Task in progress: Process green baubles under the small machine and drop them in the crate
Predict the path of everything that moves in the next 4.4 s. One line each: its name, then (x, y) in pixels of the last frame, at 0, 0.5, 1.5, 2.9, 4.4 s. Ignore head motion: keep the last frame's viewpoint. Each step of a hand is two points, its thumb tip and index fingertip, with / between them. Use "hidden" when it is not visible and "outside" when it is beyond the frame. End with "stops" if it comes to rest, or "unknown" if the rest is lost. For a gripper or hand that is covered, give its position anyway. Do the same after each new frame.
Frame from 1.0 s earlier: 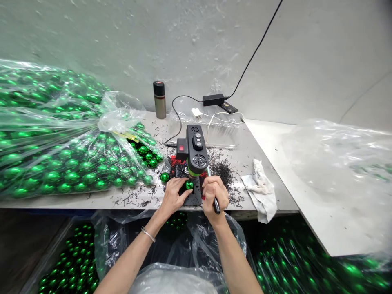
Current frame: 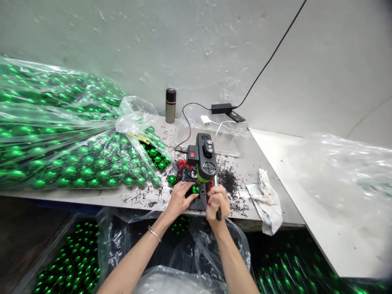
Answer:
green bauble: (195, 189) (189, 212) hidden hidden hidden
green bauble: (171, 180) (173, 179) (185, 183) (195, 189) (195, 187)
black-handled drill press lever: (219, 212) (227, 208) (226, 209) (224, 211) (222, 209)
left hand: (197, 192)/(196, 183) (176, 184)/(176, 175) (188, 183)/(185, 176) (197, 192)/(197, 185) (197, 191)/(197, 183)

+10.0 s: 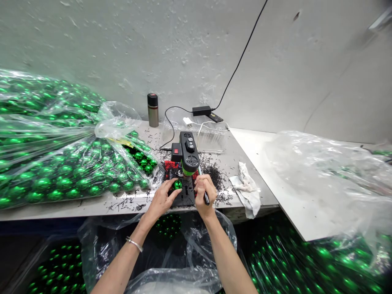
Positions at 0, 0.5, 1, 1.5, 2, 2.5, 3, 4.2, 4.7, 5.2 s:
green bauble: (178, 185) (177, 184) (179, 182) (170, 182) (164, 190) (181, 187) (184, 188) (170, 224) hidden hidden
black-handled drill press lever: (206, 198) (206, 197) (206, 198) (206, 197) (209, 196) (212, 192) (207, 200) stops
left hand: (179, 188)/(179, 179) (179, 186)/(179, 177) (180, 185)/(180, 176) (173, 185)/(171, 177) (163, 188)/(166, 188) (182, 190)/(181, 183) (185, 190)/(183, 183) (168, 220)/(169, 208) (153, 172)/(153, 168) (152, 171)/(156, 167)
right hand: (201, 183)/(196, 193) (201, 183)/(196, 193) (201, 183)/(196, 193) (201, 183)/(197, 193) (203, 180)/(197, 190) (204, 175)/(200, 187) (202, 185)/(197, 194) stops

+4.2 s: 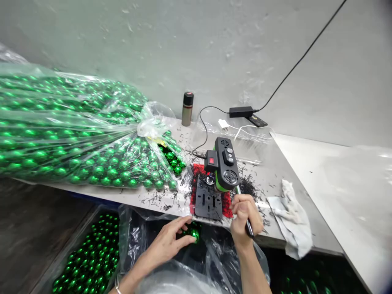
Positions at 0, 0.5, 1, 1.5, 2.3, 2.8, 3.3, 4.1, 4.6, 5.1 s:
green bauble: hidden (181, 168) (183, 175) (195, 189) (209, 196) (210, 197) (210, 196) hidden hidden hidden
green bauble: hidden hidden hidden hidden hidden hidden hidden (181, 166) (192, 178) (203, 191)
black-handled drill press lever: (249, 228) (247, 227) (247, 226) (246, 225) (244, 227) (234, 227) (230, 224) (255, 219) (253, 220) (251, 222)
left hand: (192, 229)/(194, 216) (181, 173)/(182, 168) (182, 174)/(186, 170) (200, 189)/(197, 184) (213, 200)/(212, 191) (212, 200)/(212, 191) (212, 199)/(211, 190) (186, 182)/(188, 176) unknown
right hand: (241, 202)/(233, 215) (240, 203)/(232, 215) (240, 204)/(232, 215) (239, 203)/(231, 215) (238, 205)/(230, 214) (232, 211)/(223, 213) (227, 208)/(221, 213) (242, 199)/(239, 197) (243, 200)/(234, 203) (242, 202)/(233, 205)

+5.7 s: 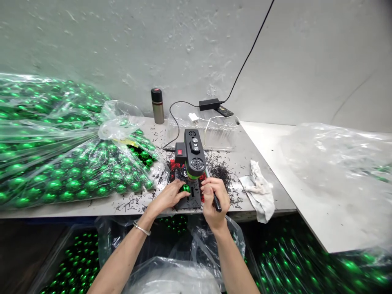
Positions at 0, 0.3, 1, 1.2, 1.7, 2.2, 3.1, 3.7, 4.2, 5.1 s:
green bauble: (186, 189) (188, 185) (188, 187) (186, 187) (185, 186) (188, 188) (187, 188) (183, 216) hidden hidden
black-handled drill press lever: (217, 203) (217, 204) (213, 209) (213, 208) (215, 207) (213, 208) (205, 209) (218, 201) stops
left hand: (189, 191)/(187, 188) (190, 188)/(188, 187) (191, 191)/(189, 185) (188, 191)/(187, 184) (185, 189)/(186, 182) (188, 191)/(188, 184) (188, 192)/(188, 184) (186, 221)/(185, 206) (150, 163)/(153, 163) (177, 184)/(177, 180)
right hand: (207, 187)/(201, 191) (207, 187)/(201, 191) (207, 194)/(202, 202) (208, 193)/(202, 201) (208, 190)/(203, 200) (207, 192)/(201, 201) (202, 199)/(197, 202) (210, 182)/(204, 194) (210, 186)/(202, 187) (208, 188)/(201, 190)

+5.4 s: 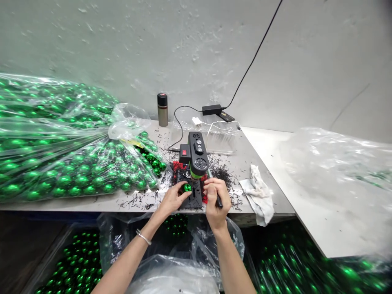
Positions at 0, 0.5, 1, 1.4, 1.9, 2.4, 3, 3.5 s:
green bauble: (187, 188) (189, 186) (191, 187) (190, 185) (190, 185) (191, 186) (178, 242) hidden
black-handled drill press lever: (219, 201) (218, 201) (218, 203) (211, 209) (210, 210) (207, 207) (218, 202) (216, 203)
left hand: (190, 191)/(188, 183) (190, 189)/(189, 182) (191, 190)/(190, 183) (192, 191)/(191, 184) (192, 192)/(191, 185) (192, 191)/(191, 184) (176, 192)/(173, 181) (166, 168)/(164, 166)
right hand: (210, 188)/(204, 189) (210, 188)/(203, 191) (210, 189)/(204, 194) (209, 196)/(202, 203) (208, 199)/(202, 203) (204, 198)/(199, 203) (212, 186)/(205, 197) (211, 188)/(204, 198)

